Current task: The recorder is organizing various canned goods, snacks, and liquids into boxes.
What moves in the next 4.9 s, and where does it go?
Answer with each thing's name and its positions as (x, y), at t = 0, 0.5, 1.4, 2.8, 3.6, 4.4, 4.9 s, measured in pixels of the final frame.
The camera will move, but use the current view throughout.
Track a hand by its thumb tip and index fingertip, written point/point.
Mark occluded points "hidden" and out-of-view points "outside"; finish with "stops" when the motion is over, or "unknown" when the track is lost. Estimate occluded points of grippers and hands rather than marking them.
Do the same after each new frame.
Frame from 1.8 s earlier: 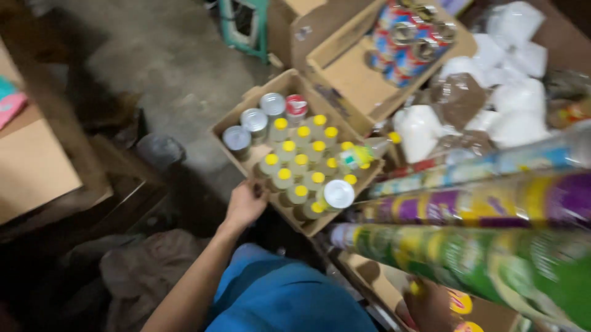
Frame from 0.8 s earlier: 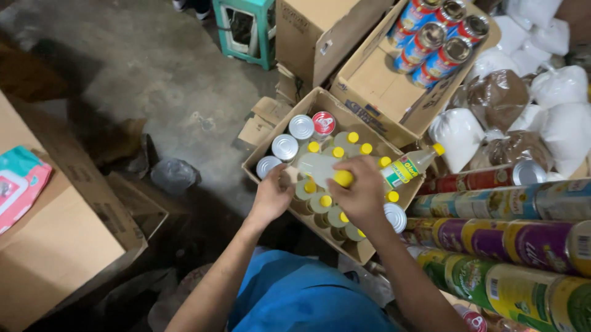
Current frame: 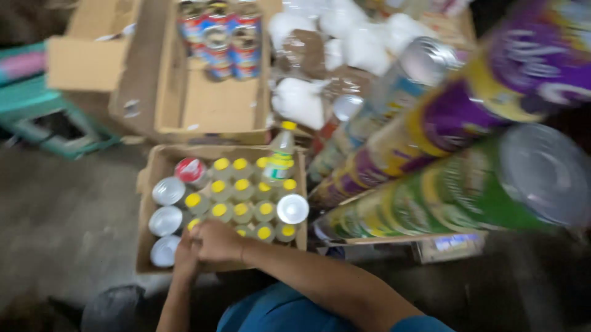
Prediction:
small red-lidded can: hidden hidden (407, 211) (407, 211) (403, 207) (400, 225) (371, 259)
yellow-lidded Go snack cup: hidden hidden (391, 163) (365, 215) stops
yellow-lidded Go snack cup: hidden hidden (439, 196) (425, 188) (426, 169) stops
left hand: (201, 236)/(199, 222) (213, 239)/(191, 229) (248, 274)/(228, 273) (298, 275)/(290, 271) (292, 283)/(290, 281) (299, 277)/(292, 275) (308, 284)/(298, 282)
right hand: (193, 250)/(190, 244) (321, 284)/(316, 272) (391, 169)/(407, 155) (431, 192)/(444, 168) (393, 217)/(400, 199) (405, 208)/(375, 208) unknown

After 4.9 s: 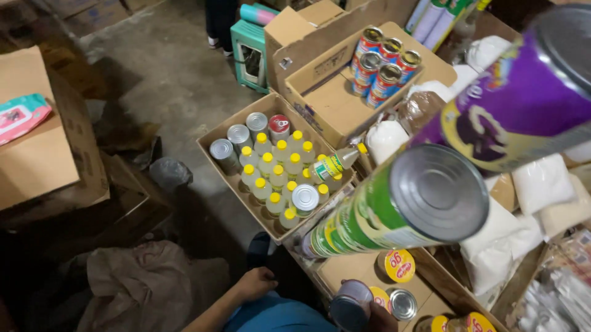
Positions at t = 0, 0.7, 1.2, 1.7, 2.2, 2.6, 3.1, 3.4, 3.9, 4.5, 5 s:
small red-lidded can: (329, 291) (260, 284) (242, 104) (278, 107) (272, 108) (268, 88) stops
green buko pandan creamer can: (425, 197) (425, 197) (425, 197) (425, 197) (425, 197) (425, 197) (424, 201) (409, 187) (340, 209) (299, 223) (286, 207)
green buko pandan creamer can: (374, 218) (374, 218) (374, 218) (374, 218) (374, 218) (374, 218) (374, 218) (374, 218) (313, 217) (262, 192) (250, 125)
left hand: (276, 282)/(271, 275) (265, 272)/(269, 278) (252, 121)/(243, 106) (285, 125)/(280, 103) (274, 127)/(272, 99) (298, 124)/(301, 109) (300, 172)/(318, 160) (297, 176)/(314, 164) (266, 162)/(314, 143) (240, 188)/(285, 172) (253, 141)/(253, 112)

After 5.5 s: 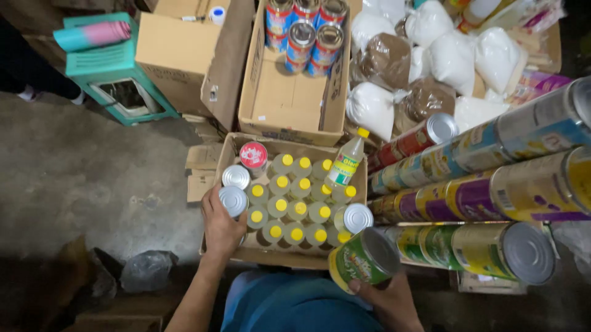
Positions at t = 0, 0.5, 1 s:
green buko pandan creamer can: (365, 260) (368, 242) (383, 247)
left hand: (246, 214)/(218, 183) (281, 212)/(261, 182) (374, 246)/(372, 209)
right hand: (353, 282)/(366, 244) (367, 259)/(368, 231) (412, 236)/(385, 217)

